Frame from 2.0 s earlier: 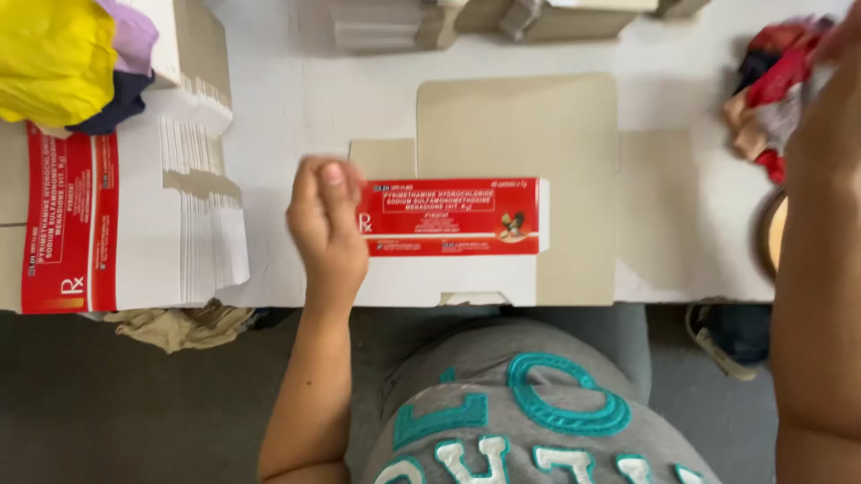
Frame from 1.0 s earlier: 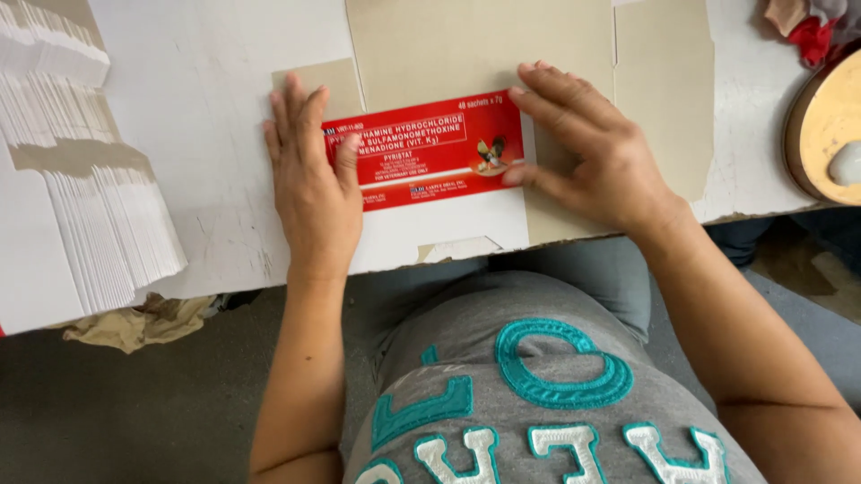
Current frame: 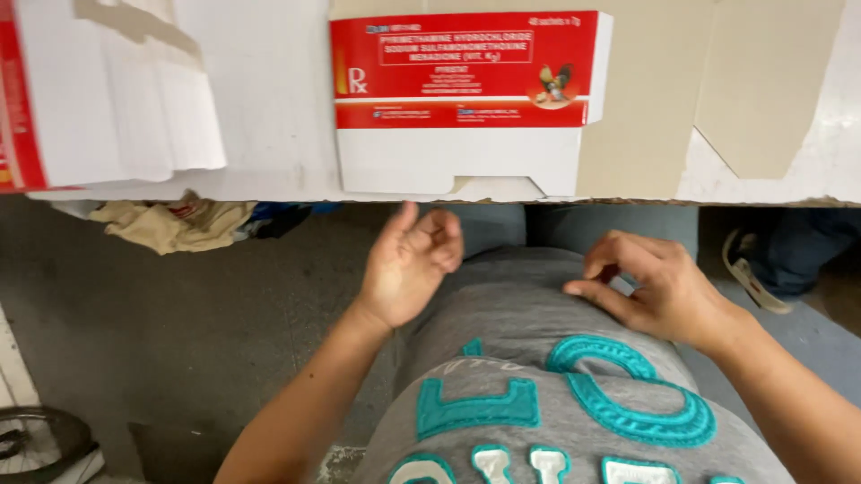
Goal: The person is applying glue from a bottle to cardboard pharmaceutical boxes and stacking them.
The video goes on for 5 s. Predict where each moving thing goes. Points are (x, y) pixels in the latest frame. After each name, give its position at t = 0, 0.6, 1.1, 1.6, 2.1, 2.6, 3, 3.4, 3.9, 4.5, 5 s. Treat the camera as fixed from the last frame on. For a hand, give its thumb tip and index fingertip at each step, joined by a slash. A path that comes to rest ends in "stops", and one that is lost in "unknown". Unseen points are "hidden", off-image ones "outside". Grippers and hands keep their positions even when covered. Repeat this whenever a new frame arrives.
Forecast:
left hand: (408, 210)/(448, 235) (282, 217)/(345, 160) (448, 316)/(441, 307) (434, 227)/(424, 229) (485, 263)/(490, 248) (518, 268)/(508, 257) (512, 291)/(501, 278) (484, 230)/(470, 226) (447, 94)/(479, 120) (310, 82)/(374, 21) (441, 120)/(502, 52)
right hand: (576, 287)/(598, 277) (372, 266)/(289, 187) (658, 295)/(677, 298) (646, 214)/(676, 220) (643, 286)/(624, 265) (635, 293)/(627, 278) (644, 315)/(636, 288) (664, 224)/(666, 217) (523, 244)/(563, 212) (337, 86)/(379, 14) (454, 197)/(420, 82)

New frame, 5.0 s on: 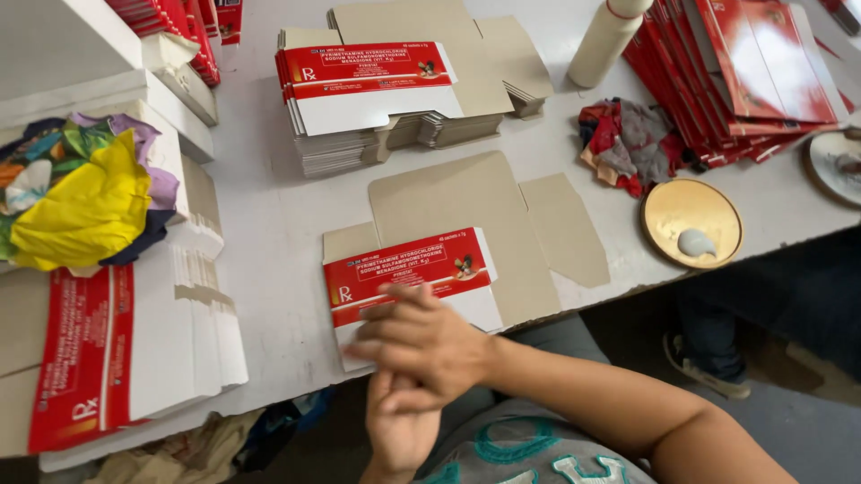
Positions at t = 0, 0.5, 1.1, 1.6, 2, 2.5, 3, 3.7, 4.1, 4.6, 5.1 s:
left hand: (370, 361)/(403, 308) (371, 385)/(433, 370) (309, 295)/(323, 293) (332, 269)/(317, 249) (335, 269)/(310, 245) (353, 274)/(346, 234) (417, 257)/(397, 255) (431, 248)/(409, 251) (437, 258)/(418, 249) stops
right hand: (381, 415)/(350, 348) (406, 383)/(415, 372) (465, 259)/(466, 242) (434, 304)/(435, 237) (432, 309)/(435, 239) (439, 313)/(440, 242) (645, 285)/(679, 253) (638, 291)/(656, 278) (478, 273)/(466, 252) (459, 264)/(438, 248) (486, 315)/(458, 303)

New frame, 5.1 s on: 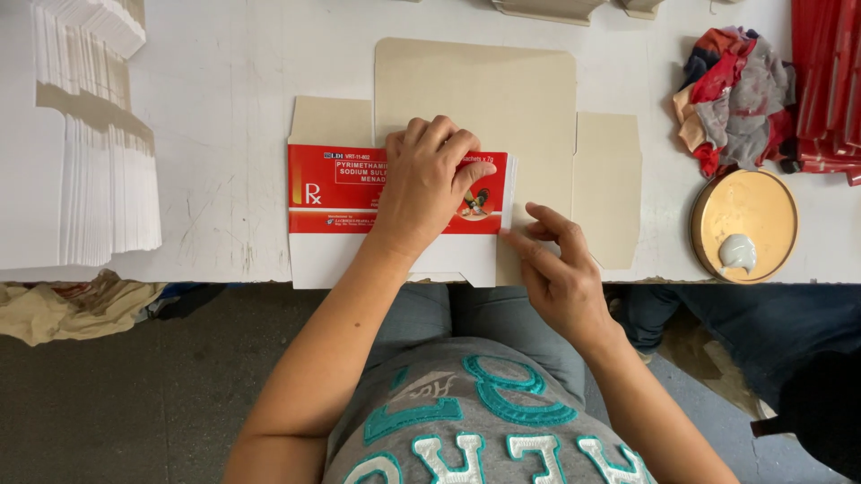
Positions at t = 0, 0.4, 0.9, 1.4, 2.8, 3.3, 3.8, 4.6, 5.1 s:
red and white flat medicine carton: (433, 191) (433, 191) (433, 191) (433, 191) (435, 189) (433, 189) (440, 188) (292, 185) (292, 185)
left hand: (494, 169)/(474, 152) (495, 168)/(473, 151) (492, 170)/(473, 148) (490, 170)/(470, 152) (481, 165)/(464, 151) (478, 152)/(463, 148) (436, 197)/(400, 139) (435, 217)/(345, 124) (432, 219)/(350, 127)
right hand: (533, 252)/(509, 230) (532, 246)/(512, 224) (532, 190)/(507, 154) (545, 257)/(524, 232) (471, 250)/(530, 134) (469, 249)/(527, 135) (475, 256)/(530, 138) (478, 258)/(529, 139) (520, 194)/(524, 133)

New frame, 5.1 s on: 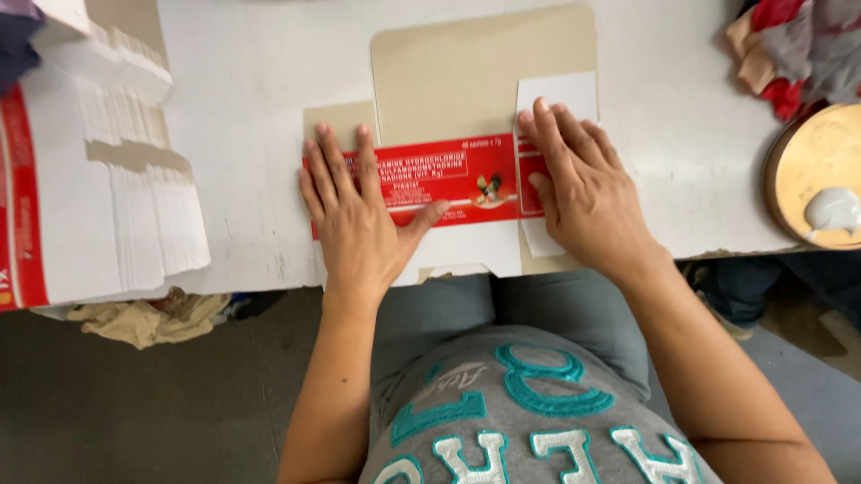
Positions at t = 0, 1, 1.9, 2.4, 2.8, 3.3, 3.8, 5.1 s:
red and white flat medicine carton: hidden outside (453, 161) (451, 163) (449, 174) (451, 167) (451, 167) (456, 173)
left hand: (448, 209)/(357, 127) (541, 212)/(531, 123) (277, 141)/(278, 94) (382, 153)/(347, 108) (429, 146)/(425, 103) (484, 133)/(468, 119) (485, 133)/(467, 122) (475, 138)/(466, 132)
right hand: (537, 172)/(533, 107) outside (504, 219)/(508, 134) (503, 221)/(507, 135) (498, 231)/(507, 140) (521, 184)/(527, 127) (516, 221)/(526, 158) (594, 177)/(647, 93)

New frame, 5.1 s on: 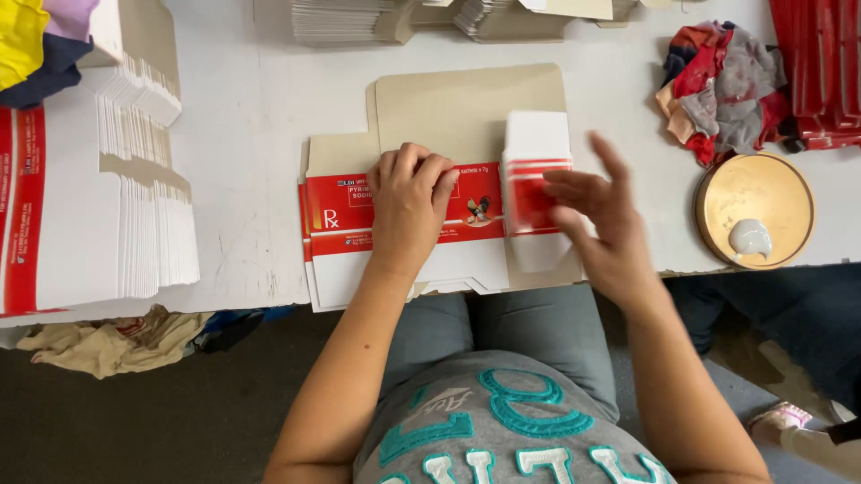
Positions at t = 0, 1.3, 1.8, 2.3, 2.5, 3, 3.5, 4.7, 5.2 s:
multicolored patchwork cloth pad: (35, 47) (35, 47) (35, 47) (109, 68) (132, 75) (412, 205) (444, 302) (259, 179) (242, 186)
left hand: (457, 175)/(449, 170) (477, 207)/(446, 172) (450, 192)/(411, 142) (210, 78)/(170, 47) (193, 66)/(147, 42) (492, 203)/(490, 160) (495, 294)/(513, 287) (333, 145)/(316, 117) (372, 197)/(336, 146)
right hand: (561, 211)/(601, 142) (474, 266)/(508, 158) (526, 204)/(532, 148) (511, 203)/(518, 144) (516, 205)/(523, 147) (516, 207)/(519, 149) (519, 202)/(523, 144) (478, 246)/(524, 150) (490, 237)/(521, 133)

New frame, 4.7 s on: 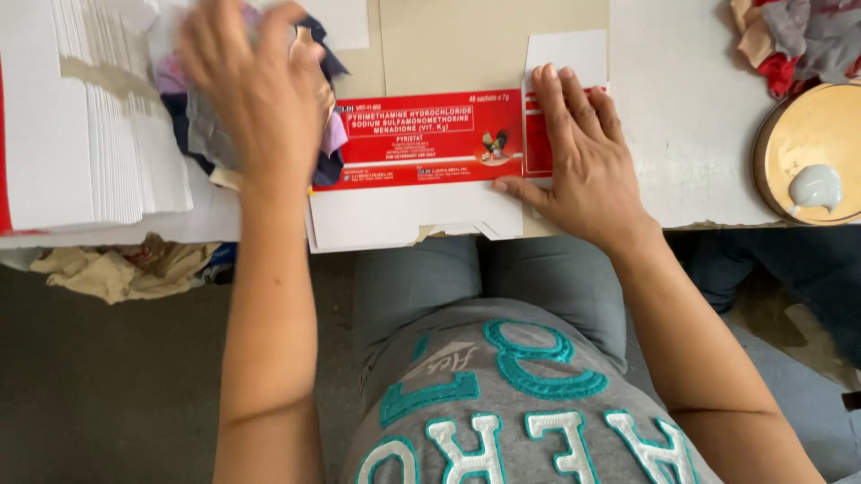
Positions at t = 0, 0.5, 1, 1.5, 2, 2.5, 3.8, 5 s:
multicolored patchwork cloth pad: (245, 97) (228, 104) stops
left hand: (326, 55)/(305, 16) (373, 121)/(330, 57) (290, 107)/(260, 36) (391, 127)/(349, 68) (399, 131)/(350, 61) (508, 112)/(498, 88) (525, 100)/(506, 89) (520, 111)/(503, 96)
right hand: (492, 184)/(556, 67) (506, 173)/(555, 44) unknown

